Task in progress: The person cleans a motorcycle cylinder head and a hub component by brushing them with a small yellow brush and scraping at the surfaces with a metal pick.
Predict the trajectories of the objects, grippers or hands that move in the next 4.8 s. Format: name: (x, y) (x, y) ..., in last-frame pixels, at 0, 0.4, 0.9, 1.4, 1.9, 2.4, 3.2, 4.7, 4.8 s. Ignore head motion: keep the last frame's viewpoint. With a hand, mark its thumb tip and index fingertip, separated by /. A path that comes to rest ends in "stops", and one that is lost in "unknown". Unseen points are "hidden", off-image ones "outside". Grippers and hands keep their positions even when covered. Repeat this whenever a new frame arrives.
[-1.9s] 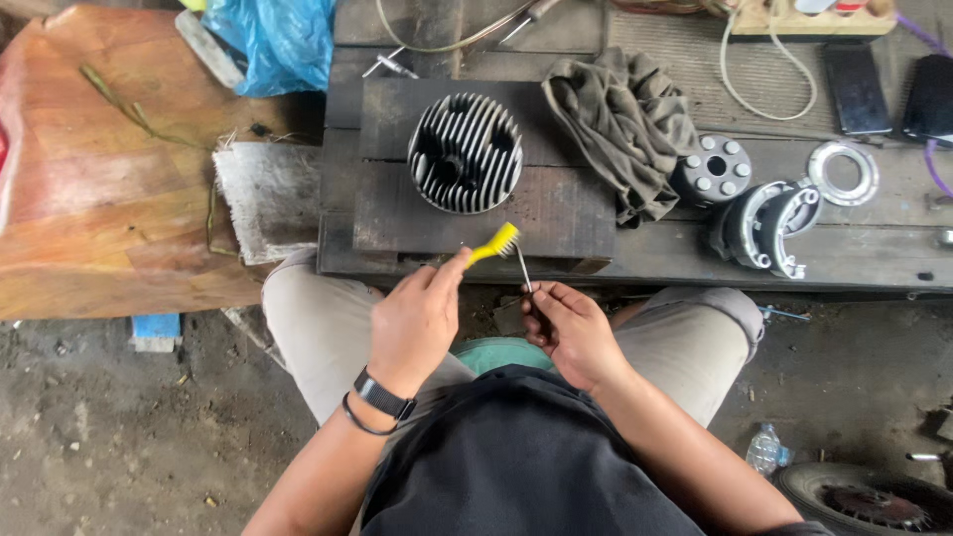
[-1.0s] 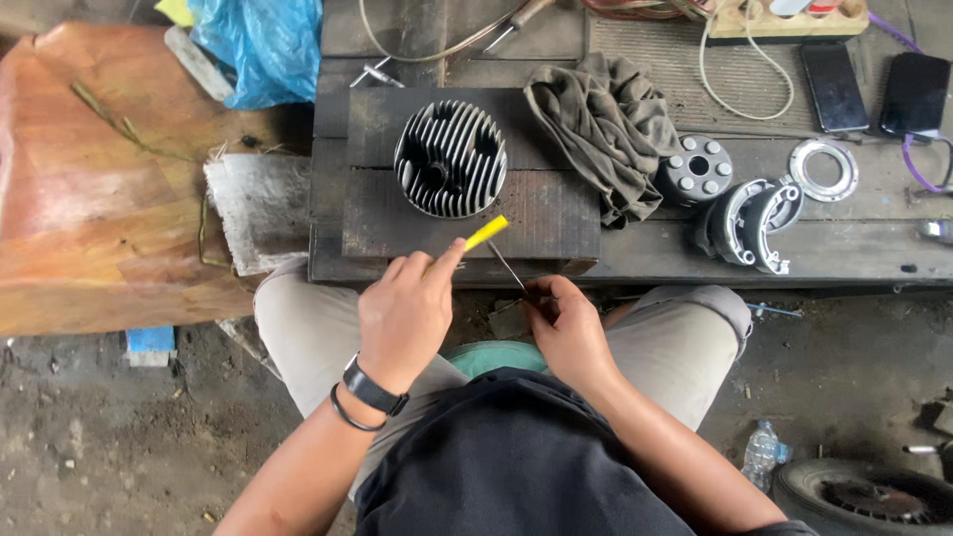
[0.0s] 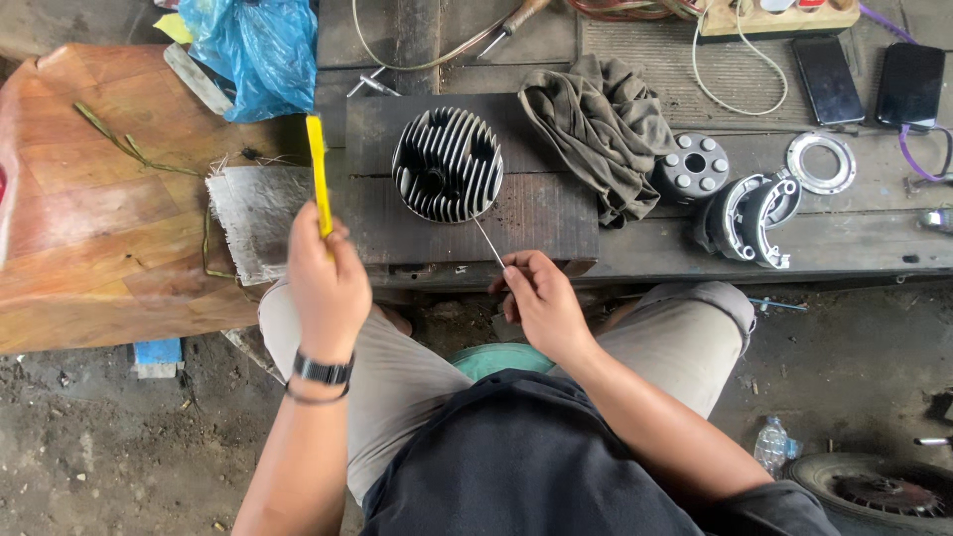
yellow wire brush: (319, 176) (393, 118) (400, 136) stops
metal pick with black handle: (500, 262) (512, 260) (534, 241) (530, 232) (519, 215) (518, 217) (520, 222) (518, 210) (522, 212)
left hand: (332, 235)/(328, 204) (418, 163)/(399, 162) (446, 192)/(403, 157) (443, 193)/(401, 163) (446, 193)/(392, 185) stops
right hand: (510, 272)/(500, 266) (519, 266)/(511, 254) (541, 253)/(529, 234) (533, 239)/(521, 222) (521, 232)/(515, 202) (519, 224)/(511, 199) (525, 239)/(509, 235) (526, 225)/(507, 230) (531, 228)/(513, 236)

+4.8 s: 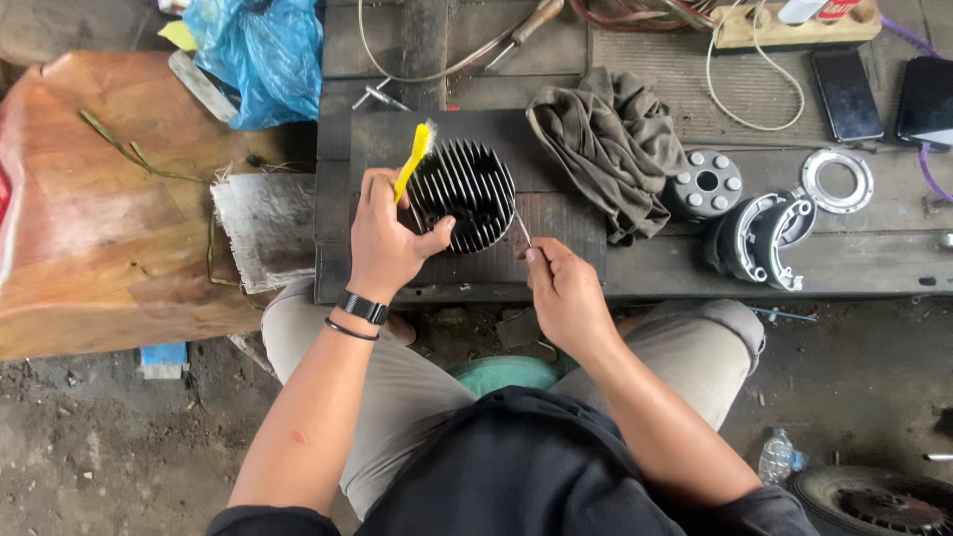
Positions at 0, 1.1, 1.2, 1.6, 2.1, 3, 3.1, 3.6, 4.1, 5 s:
metal pick with black handle: (529, 241) hidden hidden hidden (530, 226) (548, 198) (545, 206) (526, 177) (513, 166) (535, 182)
finned cylinder head: (459, 195) (457, 200) (456, 199) (458, 201) (457, 208) (457, 219) (456, 220) (451, 222) (448, 224) (443, 227)
left hand: (455, 219)/(403, 212) (457, 225)/(404, 215) (455, 222)/(404, 214) (455, 226)/(406, 216) (461, 233)/(403, 218) (456, 238)/(400, 217) (455, 237)/(397, 216) (456, 244)/(418, 178) (455, 243)/(405, 216) (455, 244)/(400, 217)
right hand: (537, 258)/(519, 264) (528, 253)/(522, 210) (527, 264)/(518, 223) (526, 251)/(521, 216) (533, 235)/(528, 213) (545, 201)/(533, 199) (544, 207)/(528, 204) (512, 179)/(508, 175) (515, 177)/(511, 172) (541, 189)/(535, 184)

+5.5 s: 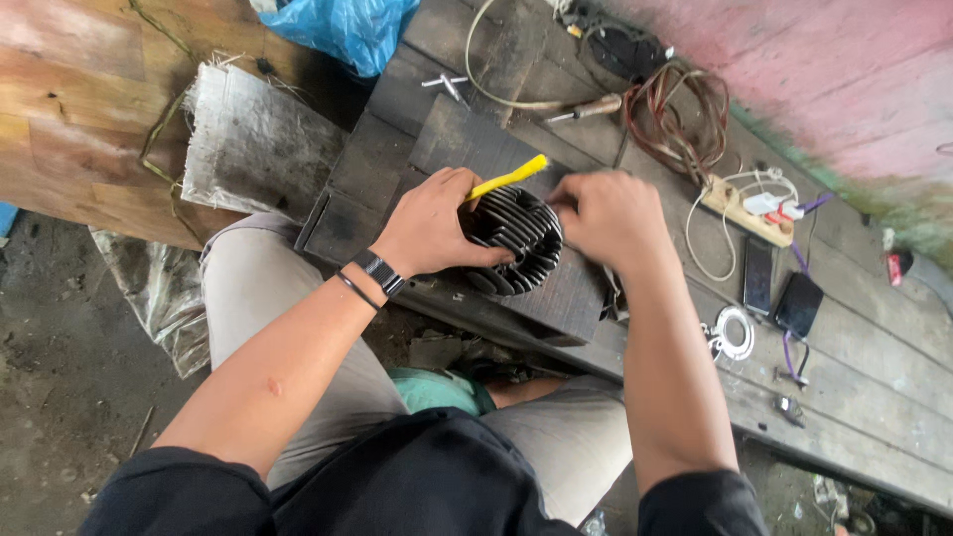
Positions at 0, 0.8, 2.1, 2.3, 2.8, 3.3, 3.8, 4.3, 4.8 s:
metal pick with black handle: (557, 204) hidden (591, 227) (566, 207) (575, 208) (584, 209) (553, 207) (586, 217) (560, 207)
right hand: (562, 208)/(559, 203) (565, 198)/(571, 196) (591, 233)/(586, 234) (564, 214)/(558, 210) (591, 243)/(594, 250) (592, 216)/(590, 212) (560, 217)/(552, 220) (597, 227)/(588, 224) (568, 211)/(563, 217)

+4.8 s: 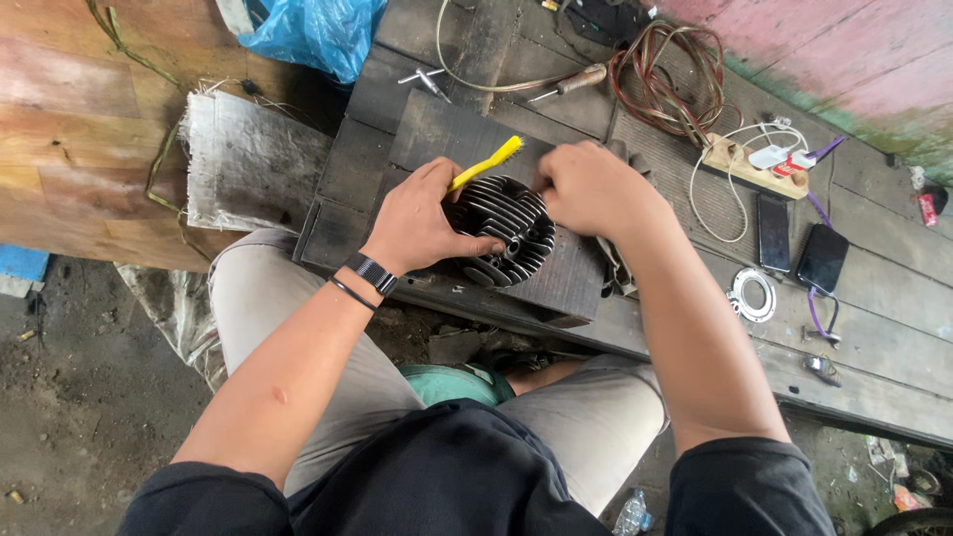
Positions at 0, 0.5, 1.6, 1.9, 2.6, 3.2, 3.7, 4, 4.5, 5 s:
right hand: (551, 188)/(548, 195) (560, 189)/(557, 188) (539, 191)/(536, 191) (596, 209)/(591, 214) (551, 184)/(549, 182) (557, 180)/(555, 183) (593, 205)/(599, 212) (556, 179)/(552, 177) (602, 205)/(608, 207) (553, 191)/(546, 191)

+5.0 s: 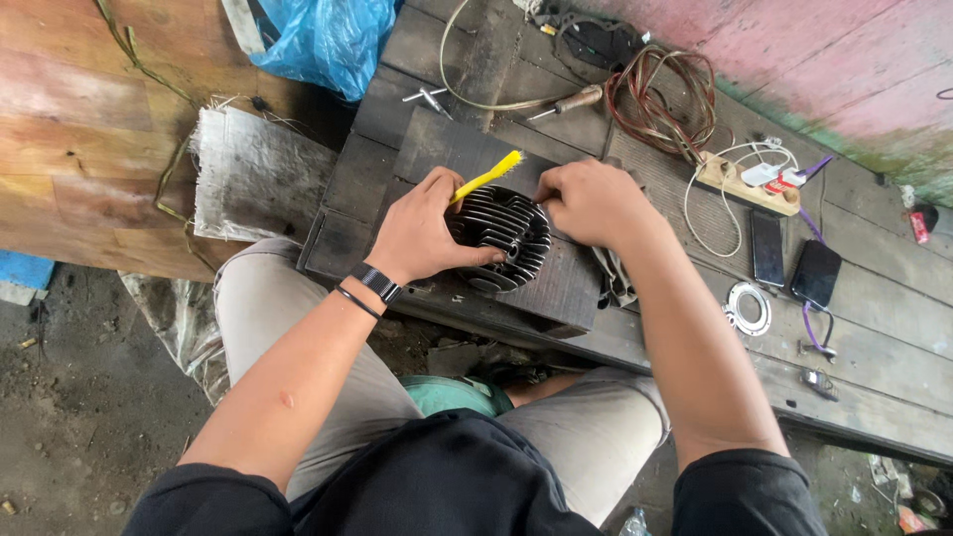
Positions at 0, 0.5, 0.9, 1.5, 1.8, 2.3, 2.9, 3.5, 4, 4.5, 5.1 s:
yellow wire brush: (479, 180) (475, 189) (443, 203) (415, 201) (402, 199) (382, 197) (332, 198) (351, 217) (293, 189) (358, 216) (346, 217)
metal pick with black handle: (541, 201) (639, 225) (662, 240) (528, 181) (520, 169) (482, 248) (408, 231) (407, 228) (403, 219) (404, 225) (401, 241)
finned cylinder head: (497, 238) (498, 236) (517, 235) stops
left hand: (501, 259)/(453, 215) (517, 257)/(451, 230) (435, 231)/(423, 241) (482, 208)/(485, 173) (497, 198)/(496, 141) (373, 231)/(362, 231) (322, 230)/(333, 203) (330, 247)/(344, 228) (275, 224)/(290, 195) (333, 237)/(351, 217) (318, 238)/(343, 219)
right hand: (550, 204)/(543, 204) (639, 243)/(625, 221) (650, 234)/(670, 228) (517, 191)/(557, 153) (499, 178)/(542, 152) (469, 257)/(488, 259) (400, 238)/(424, 240) (403, 240)/(424, 240) (409, 237)/(418, 237) (411, 251)/(410, 249) (412, 260)/(407, 262)

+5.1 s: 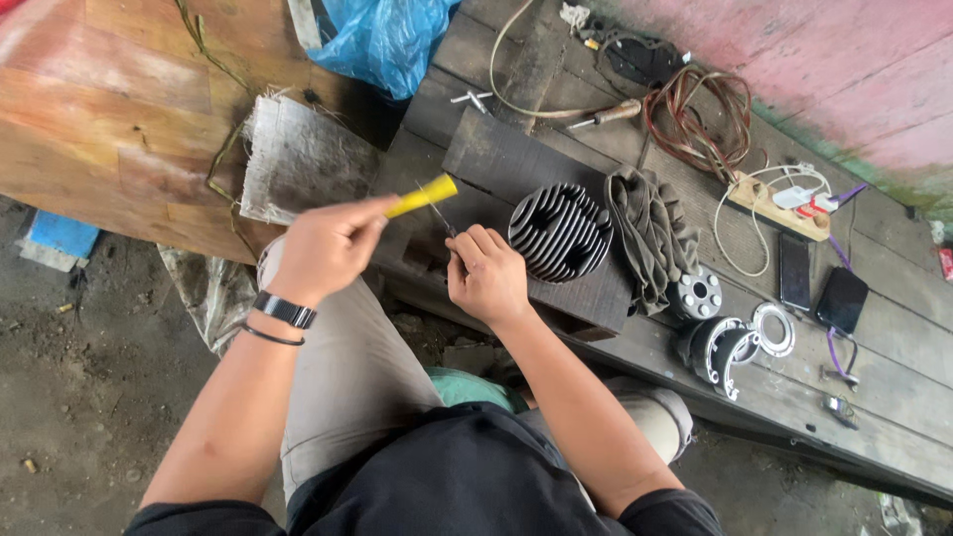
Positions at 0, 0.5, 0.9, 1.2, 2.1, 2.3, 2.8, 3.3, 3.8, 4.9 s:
yellow wire brush: (410, 201) (453, 181) (464, 199) stops
metal pick with black handle: (450, 231) (535, 251) (549, 187) (535, 146) (579, 172) (584, 174) (584, 188) (578, 192) (553, 201) (482, 263)
left hand: (376, 221)/(402, 204) (429, 205)/(436, 190) (534, 219)/(550, 178) (545, 175)/(556, 127) (575, 189)/(577, 172) (586, 185)/(589, 172) (578, 205)/(574, 190) (585, 202)/(587, 188) (567, 204)/(568, 197) (474, 273)/(478, 259)
right hand: (458, 250)/(454, 252) (543, 266)/(543, 253) (550, 190)/(553, 175) (543, 217)/(616, 127) (522, 277)/(578, 197) (521, 272)/(579, 195) (532, 267)/(584, 194) (537, 265)/(582, 196) (536, 265)/(580, 192) (534, 254)/(580, 185)

